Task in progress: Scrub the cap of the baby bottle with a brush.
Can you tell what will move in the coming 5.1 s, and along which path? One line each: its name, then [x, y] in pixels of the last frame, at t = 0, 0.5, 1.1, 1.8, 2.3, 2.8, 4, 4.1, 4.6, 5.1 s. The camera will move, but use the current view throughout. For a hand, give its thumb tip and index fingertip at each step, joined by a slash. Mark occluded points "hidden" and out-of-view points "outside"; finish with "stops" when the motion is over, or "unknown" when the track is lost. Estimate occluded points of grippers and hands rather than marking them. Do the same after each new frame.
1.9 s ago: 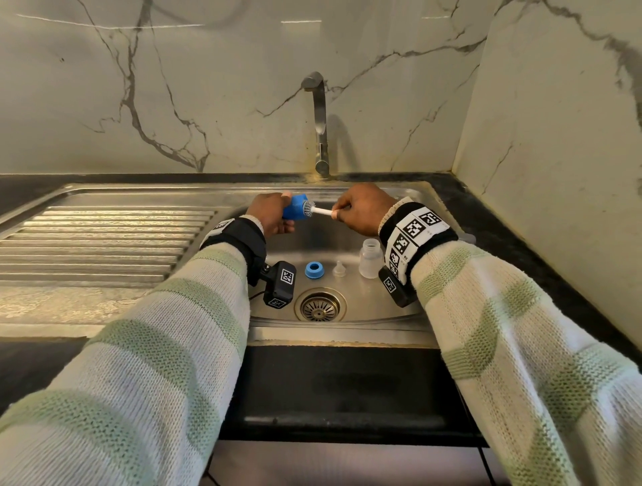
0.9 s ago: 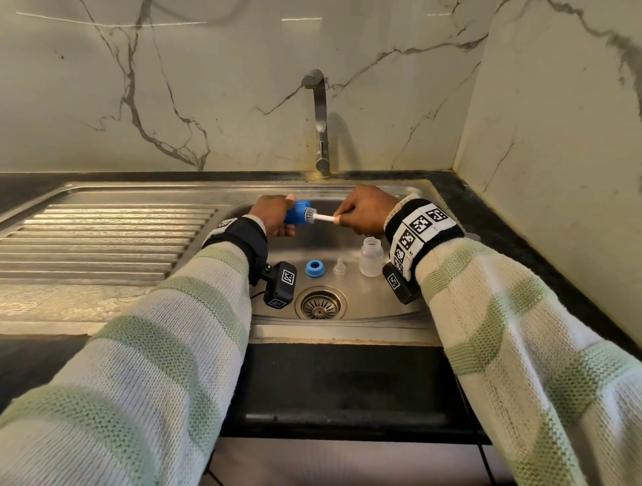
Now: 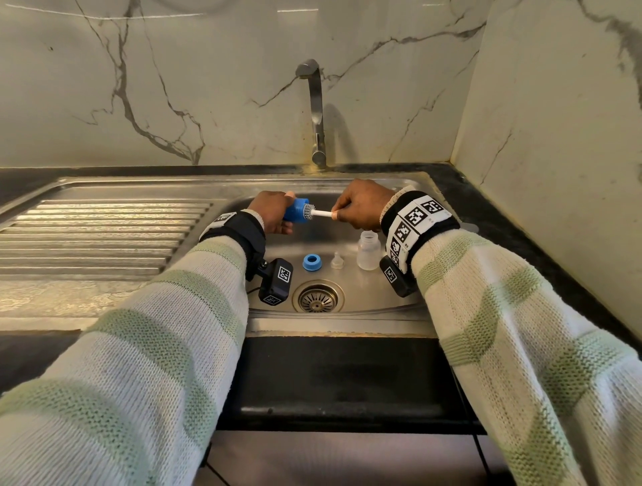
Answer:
grey and white bottle brush: [323, 213] [324, 211] [325, 207] [335, 181] [317, 195] [322, 188] [316, 192] [313, 196] [317, 189] [320, 184]
blue dome bottle cap: [296, 209] [296, 207] [293, 201] [287, 194] [281, 203] [277, 196] [275, 198] [273, 194] stops
left hand: [290, 193]/[291, 201] [289, 190]/[293, 198] [285, 189]/[285, 197] [281, 186]/[281, 189] [272, 193]/[288, 196] [268, 186]/[288, 193] [262, 178]/[285, 188] stops
right hand: [334, 213]/[332, 213] [334, 211]/[332, 212] [334, 205]/[333, 206] [346, 188]/[347, 189] [330, 196]/[327, 195] [331, 194]/[329, 194] [326, 195]/[323, 196] [325, 195]/[322, 195] [328, 194]/[327, 195] [331, 192]/[329, 192]

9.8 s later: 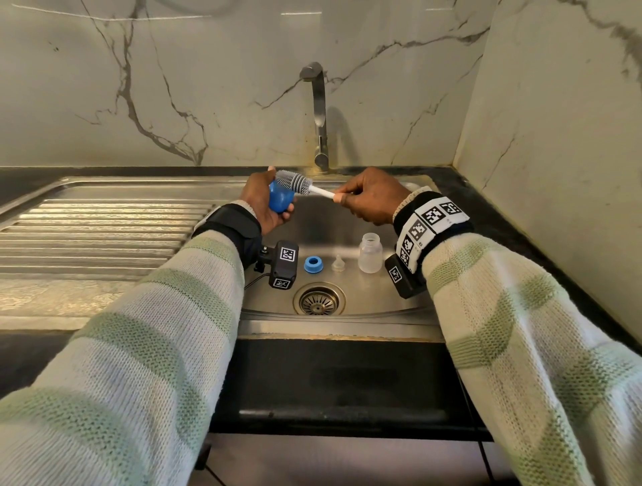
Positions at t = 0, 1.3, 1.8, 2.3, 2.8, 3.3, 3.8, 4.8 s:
left hand: [272, 174]/[293, 190] [271, 179]/[294, 191] [269, 175]/[292, 188] [272, 176]/[290, 190] [272, 173]/[290, 189] [271, 179]/[291, 188] [272, 176]/[294, 186] [269, 171]/[263, 179]
right hand: [336, 196]/[333, 197] [335, 195]/[333, 196] [334, 194]/[332, 197] [337, 193]/[335, 196] [338, 193]/[337, 194] [337, 194]/[335, 197] [336, 193]/[334, 194] [346, 196]/[346, 197]

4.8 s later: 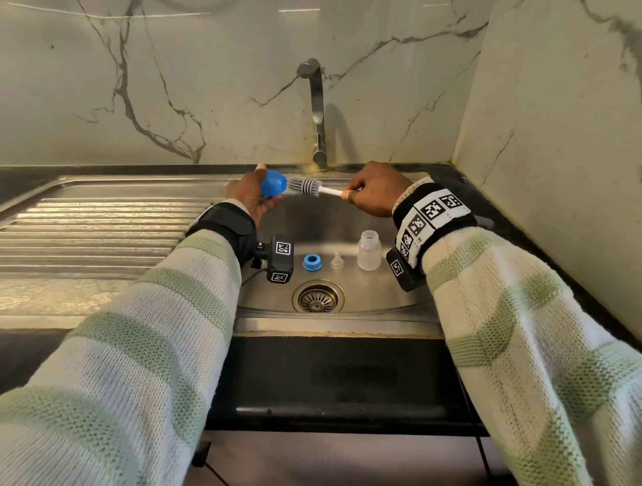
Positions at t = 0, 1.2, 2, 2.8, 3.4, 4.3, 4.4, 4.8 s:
grey and white bottle brush: [333, 191] [335, 190] [342, 183] [336, 200] [341, 173] [334, 189] stops
blue dome bottle cap: [273, 184] [281, 189] [279, 190] [281, 196] [287, 227] [289, 264] stops
left hand: [268, 168]/[262, 177] [273, 173]/[268, 182] [275, 172]/[272, 181] [288, 181]/[279, 187] [308, 215]/[285, 220] [294, 265]/[285, 256] stops
right hand: [344, 193]/[345, 194] [347, 194]/[346, 196] [353, 189]/[354, 195] [347, 199]/[348, 202] [354, 179]/[353, 182] [346, 195]/[345, 199] stops

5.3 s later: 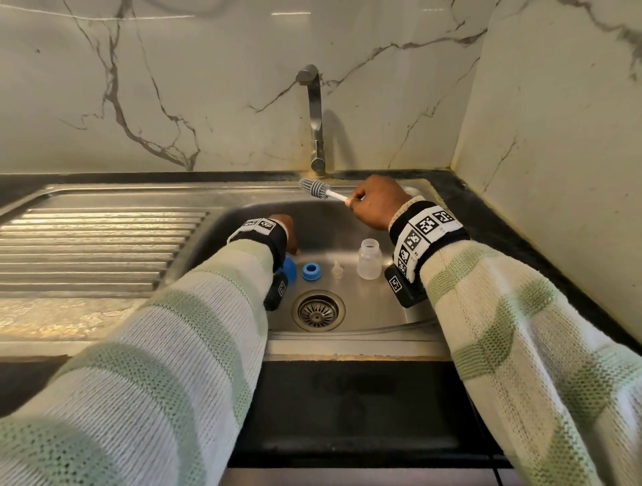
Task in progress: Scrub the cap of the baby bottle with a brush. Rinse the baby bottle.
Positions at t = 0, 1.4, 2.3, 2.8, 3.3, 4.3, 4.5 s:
grey and white bottle brush: [338, 196] [448, 139] [504, 188] [500, 184] [515, 205] stops
left hand: [301, 257]/[289, 241] [347, 219]/[338, 219] [341, 226]/[334, 231] [340, 228]/[332, 231] [336, 226]/[330, 231] [314, 229]/[311, 235] [314, 229]/[310, 236]
right hand: [349, 202]/[352, 210] [447, 174]/[445, 175] [482, 202]/[503, 200] [483, 200]/[498, 193] [458, 185]/[472, 181] [366, 251]/[367, 244] [369, 253]/[367, 242]

